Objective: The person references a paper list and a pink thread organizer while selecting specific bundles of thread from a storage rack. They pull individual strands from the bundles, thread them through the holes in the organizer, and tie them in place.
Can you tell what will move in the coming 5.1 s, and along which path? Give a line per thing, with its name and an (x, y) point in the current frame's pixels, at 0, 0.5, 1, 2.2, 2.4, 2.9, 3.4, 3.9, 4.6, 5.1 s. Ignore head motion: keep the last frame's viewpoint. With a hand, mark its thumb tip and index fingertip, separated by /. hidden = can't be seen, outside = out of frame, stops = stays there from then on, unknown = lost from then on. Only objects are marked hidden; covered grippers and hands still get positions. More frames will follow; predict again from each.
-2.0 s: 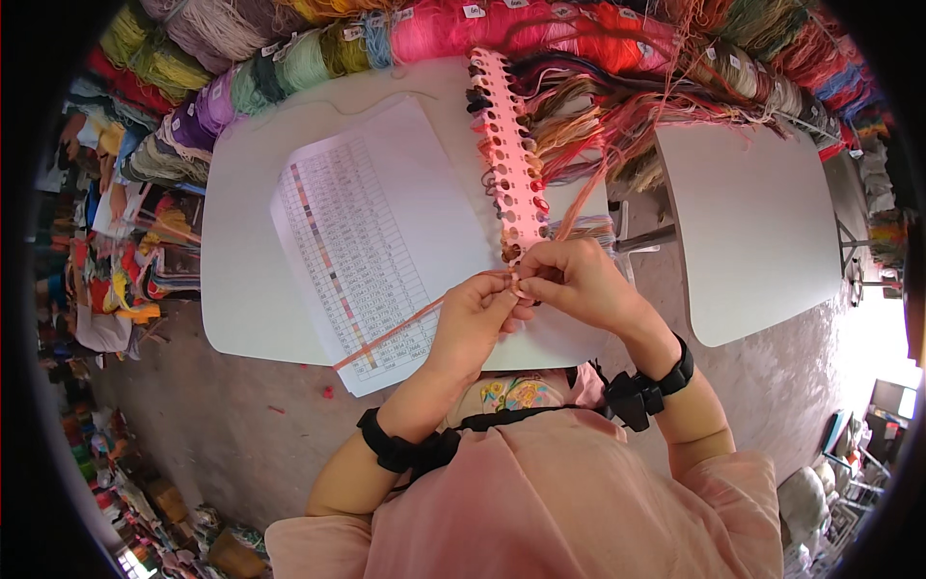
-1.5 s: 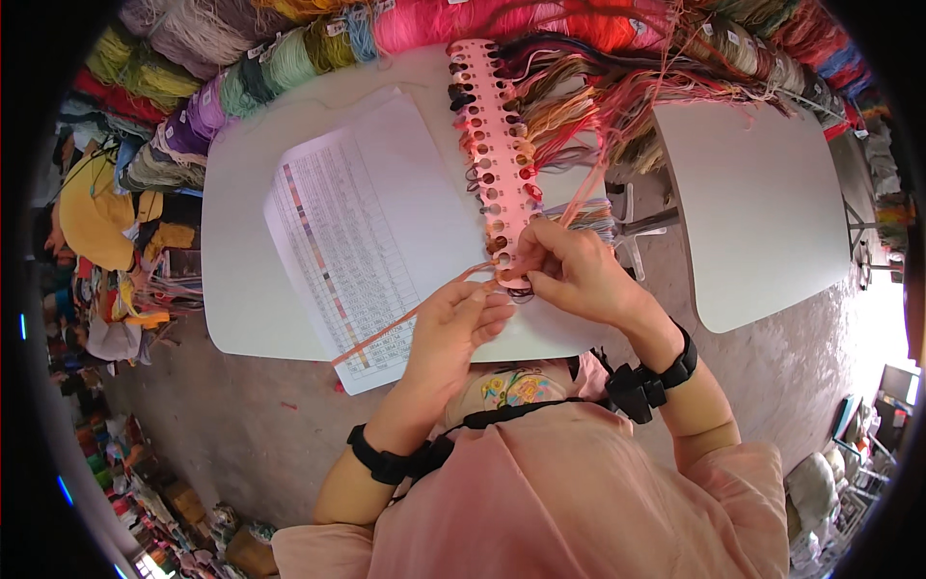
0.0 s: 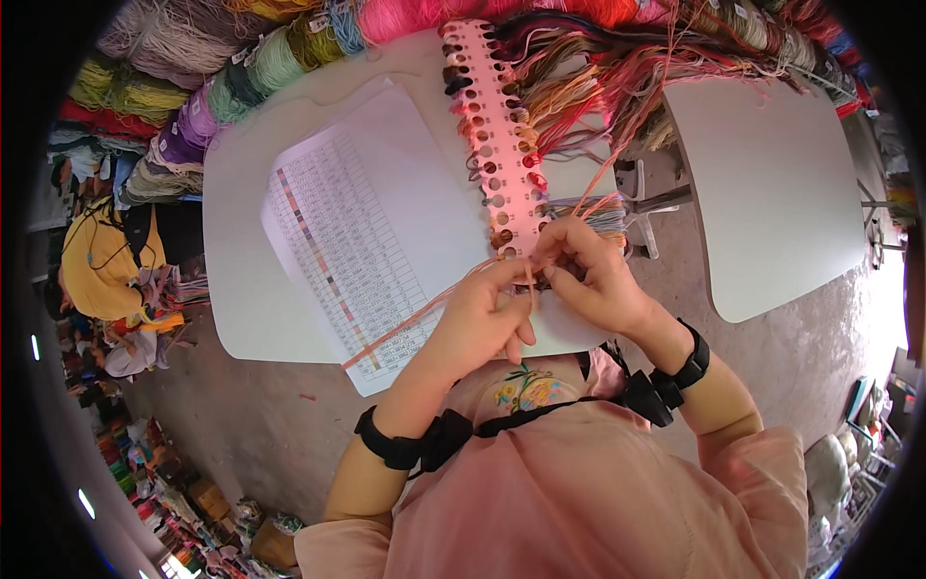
printed paper list: (370, 232) (370, 232) (383, 225) (267, 486) (261, 477) (198, 390) (178, 302) (158, 273) (143, 256) (138, 199)
pink organizer filled with threads: (496, 145) (490, 124) (437, 116) (236, 469) (214, 439) (195, 342) (177, 268) (169, 228) (145, 181) (144, 140)
salmon thread strands: (434, 305) (386, 329) (434, 311) (350, 417) (314, 394) hidden hidden hidden hidden hidden
left hand: (519, 296)/(532, 278) (217, 396)/(220, 395) (331, 246)/(326, 236) (293, 513)/(297, 509) (284, 505)/(287, 502) (214, 423)/(219, 422) (189, 341)/(190, 335) (168, 311)/(169, 306) (150, 296)/(149, 290) (143, 224)/(148, 218)
right hand: (552, 287)/(539, 250) (525, 283)/(514, 248) (534, 245)/(547, 156) (268, 410)/(260, 403) (253, 374)/(249, 370) (249, 306)/(252, 301) (231, 249)/(231, 237) (212, 216)/(216, 211) (180, 166)/(182, 163) (176, 129)/(180, 118)

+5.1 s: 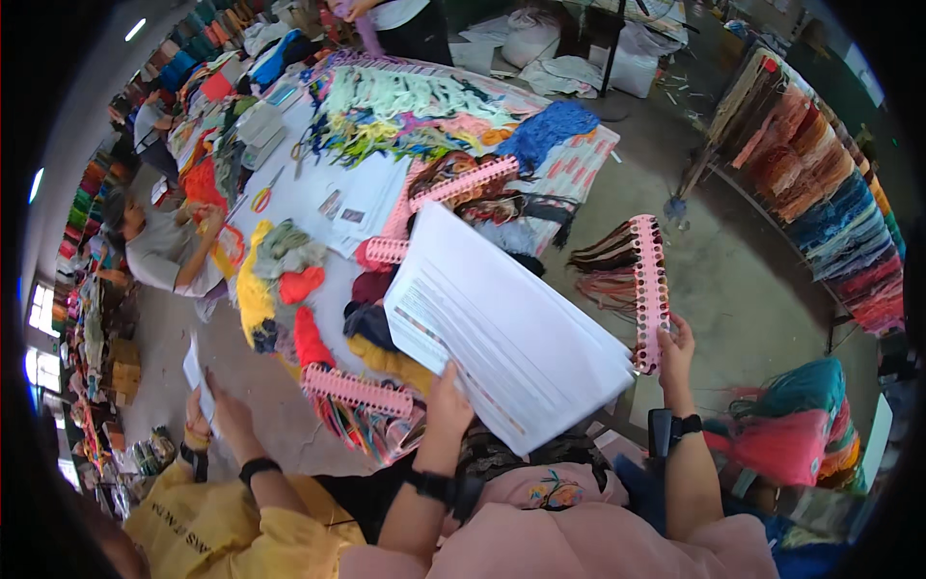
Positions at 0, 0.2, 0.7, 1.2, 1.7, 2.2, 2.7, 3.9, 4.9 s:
printed paper list: (499, 326) (475, 240) (452, 190) (502, 151) (424, 152) (426, 291) (409, 304) (366, 284) (418, 150)
pink organizer filled with threads: (650, 292) (657, 260) (622, 193) (594, 189) (506, 177) (497, 156) (499, 146) stops
mostly empty pink organizer: (385, 250) (385, 250) (385, 250) (385, 250) (385, 250) (385, 250) (385, 250) hidden (491, 48)
left hand: (451, 363)/(460, 351) (459, 265)/(467, 257) (435, 211)/(435, 210) (474, 181)/(478, 179) (427, 190)/(423, 185) (431, 335)/(426, 334) (416, 350)/(414, 346) (361, 338)/(361, 329) (397, 181)/(403, 177)
right hand: (659, 331)/(668, 314) (674, 308)/(684, 287) (661, 228)/(662, 211) (581, 176)/(580, 184) (521, 171)/(498, 166) (525, 144)/(514, 137) (465, 261)/(462, 251) (451, 290)/(453, 283) (543, 66)/(528, 71)

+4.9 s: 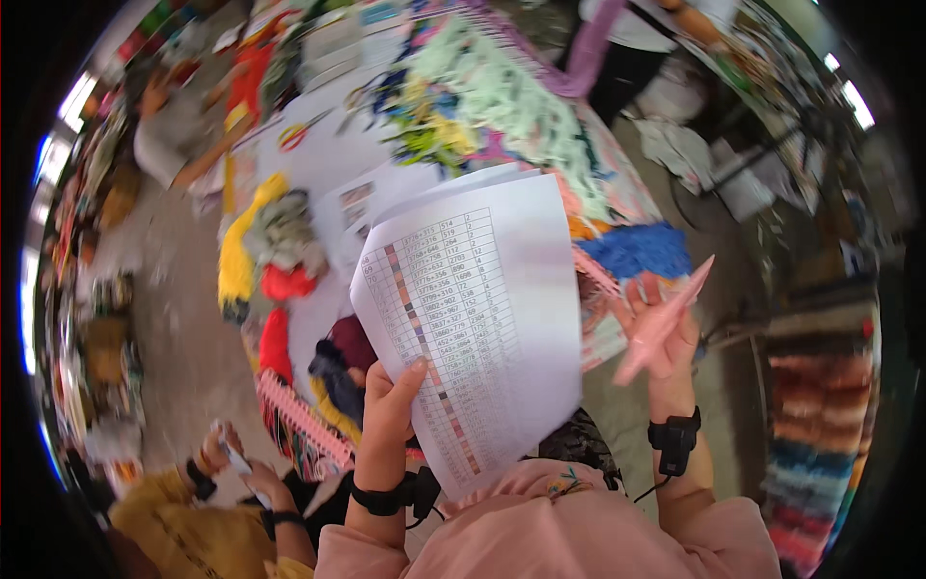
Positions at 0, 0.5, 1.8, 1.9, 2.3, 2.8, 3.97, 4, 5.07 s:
printed paper list: (470, 318) (746, 317) (868, 348) (872, 356) (896, 367) (877, 362) (884, 328) stops
mostly empty pink organizer: (664, 318) (785, 347) (865, 398) (867, 404) (892, 398) (883, 373) (885, 343) (884, 345) (906, 340)
dark gray thread strand: hidden hidden hidden hidden hidden hidden (872, 252) (872, 253) (908, 277)
left hand: (420, 365)/(432, 348) (717, 306)/(716, 295) (859, 324)/(857, 327) (865, 332)/(862, 333) (887, 350)/(886, 347) (885, 260)/(882, 260) (873, 252)/(872, 249) (873, 251)/(872, 249) (909, 276)/(907, 272)
right hand: (691, 306)/(672, 290) (790, 355)/(783, 335) (870, 401)/(866, 397) (872, 407)/(869, 402) (892, 405)/(890, 400) (882, 379)/(879, 375) (886, 350)/(883, 353) (885, 350)/(882, 355) (910, 279)/(908, 280)

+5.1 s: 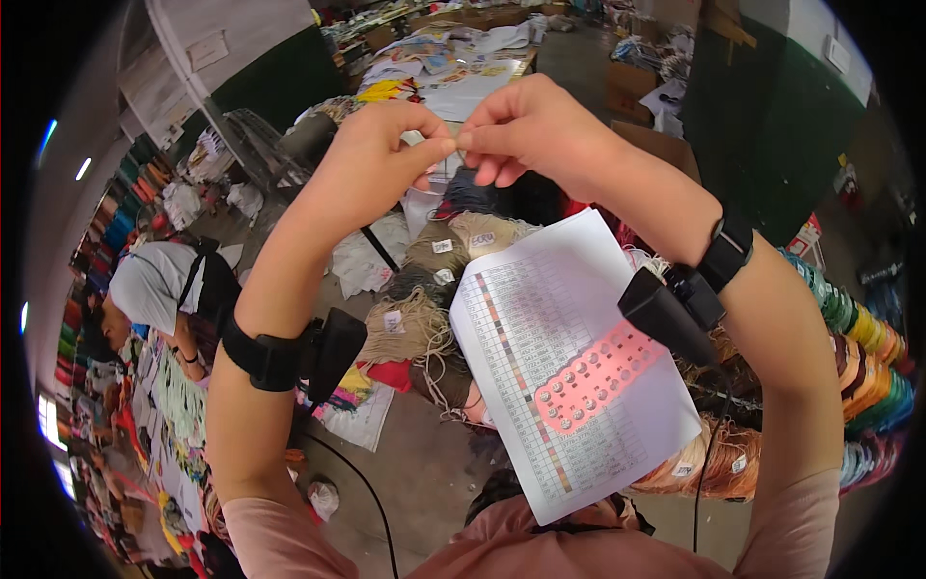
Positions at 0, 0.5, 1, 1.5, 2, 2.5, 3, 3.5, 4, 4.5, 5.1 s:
mostly empty pink organizer: (608, 371) (608, 371) (608, 371) (629, 355) (591, 386) (573, 395) (587, 384) (598, 372) (614, 354) stops
dark gray thread strand: (454, 156) (473, 152) (478, 273) (631, 357) (534, 439) (535, 439) (522, 444) (495, 459) hidden hidden hidden
left hand: (451, 145)/(443, 149) (447, 145)/(448, 147) (516, 448)/(524, 444) (564, 435)/(566, 427) (522, 454)/(533, 450) (529, 446)/(546, 441) (478, 479)/(488, 467) (444, 477)/(455, 475) (346, 494)/(338, 477) (540, 474)/(548, 445) (545, 472)/(548, 444)
right hand: (467, 145)/(471, 155) (494, 127)/(493, 135) unknown

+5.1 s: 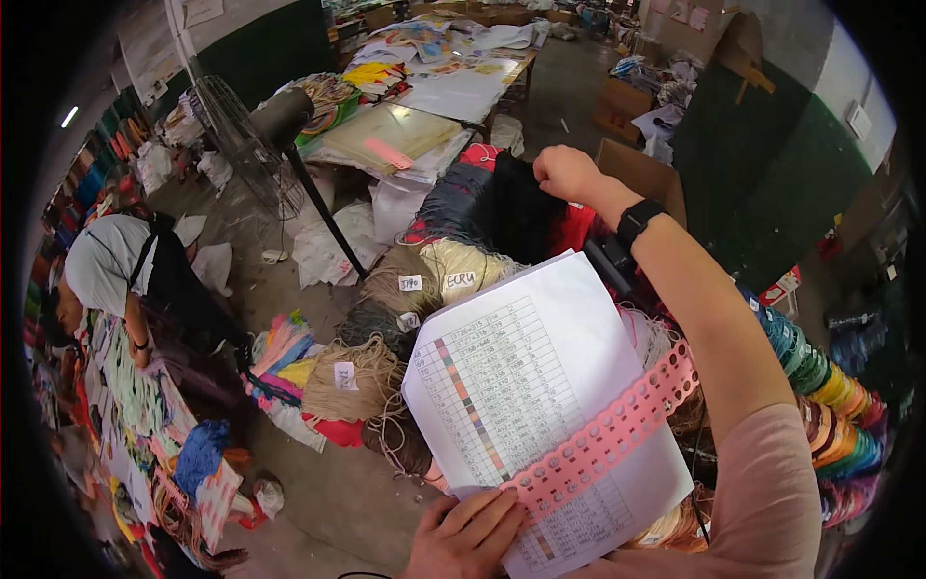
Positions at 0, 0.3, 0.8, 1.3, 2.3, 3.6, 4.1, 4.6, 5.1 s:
mostly empty pink organizer: (600, 439) (604, 438) (609, 447) (569, 465) (592, 426) (593, 414) (585, 416) stops
black thread strand: hidden (551, 177) (568, 316) (565, 541) (490, 476) (467, 529) (390, 547) (471, 522) (471, 522)
left hand: (509, 542)/(514, 515) (520, 533)/(516, 516) (496, 544)/(505, 529) outside/(520, 571) (483, 502)/(497, 492) (424, 577)/(437, 560) (280, 567)/(287, 575) (343, 541)/(341, 531) (758, 214)/(716, 225)

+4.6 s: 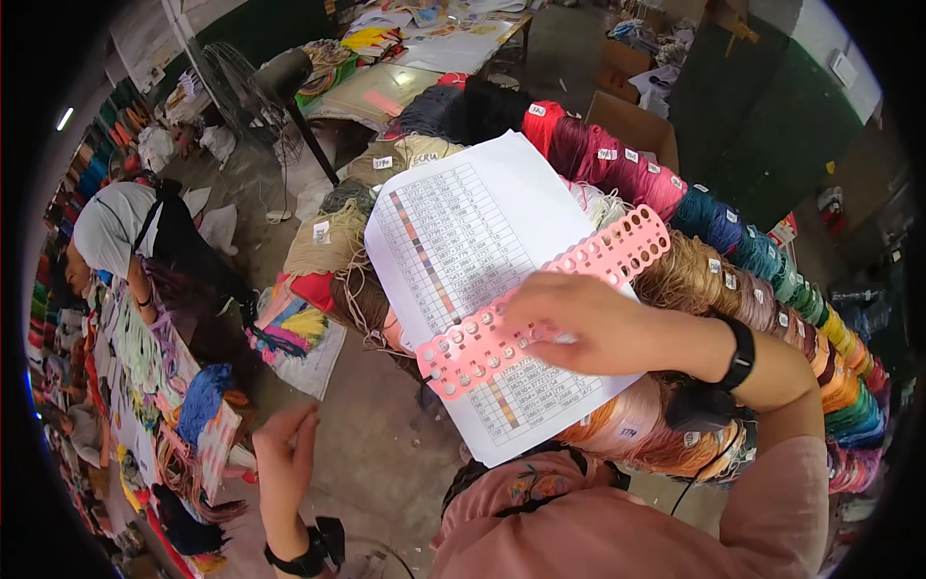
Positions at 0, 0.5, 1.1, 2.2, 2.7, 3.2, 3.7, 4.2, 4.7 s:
mostly empty pink organizer: (547, 294) (547, 294) (547, 294) (547, 294) (547, 294) (547, 294) (560, 275) (485, 347) (493, 342)
dark red thread strand: hidden hidden (551, 134) (720, 66) (646, 173) (524, 319) (525, 278) (461, 379) (463, 385)
left hand: (309, 423)/(308, 412) (586, 7)/(558, 24) (548, 133)/(547, 135) (749, 29)/(728, 34) outside (421, 402)/(449, 387) (458, 401)/(467, 379) (457, 391)/(462, 367) (460, 390)/(465, 368)
right hand: (538, 349)/(516, 329) (731, 249)/(731, 250) (731, 271)/(733, 271) (749, 60)/(720, 44) unknown

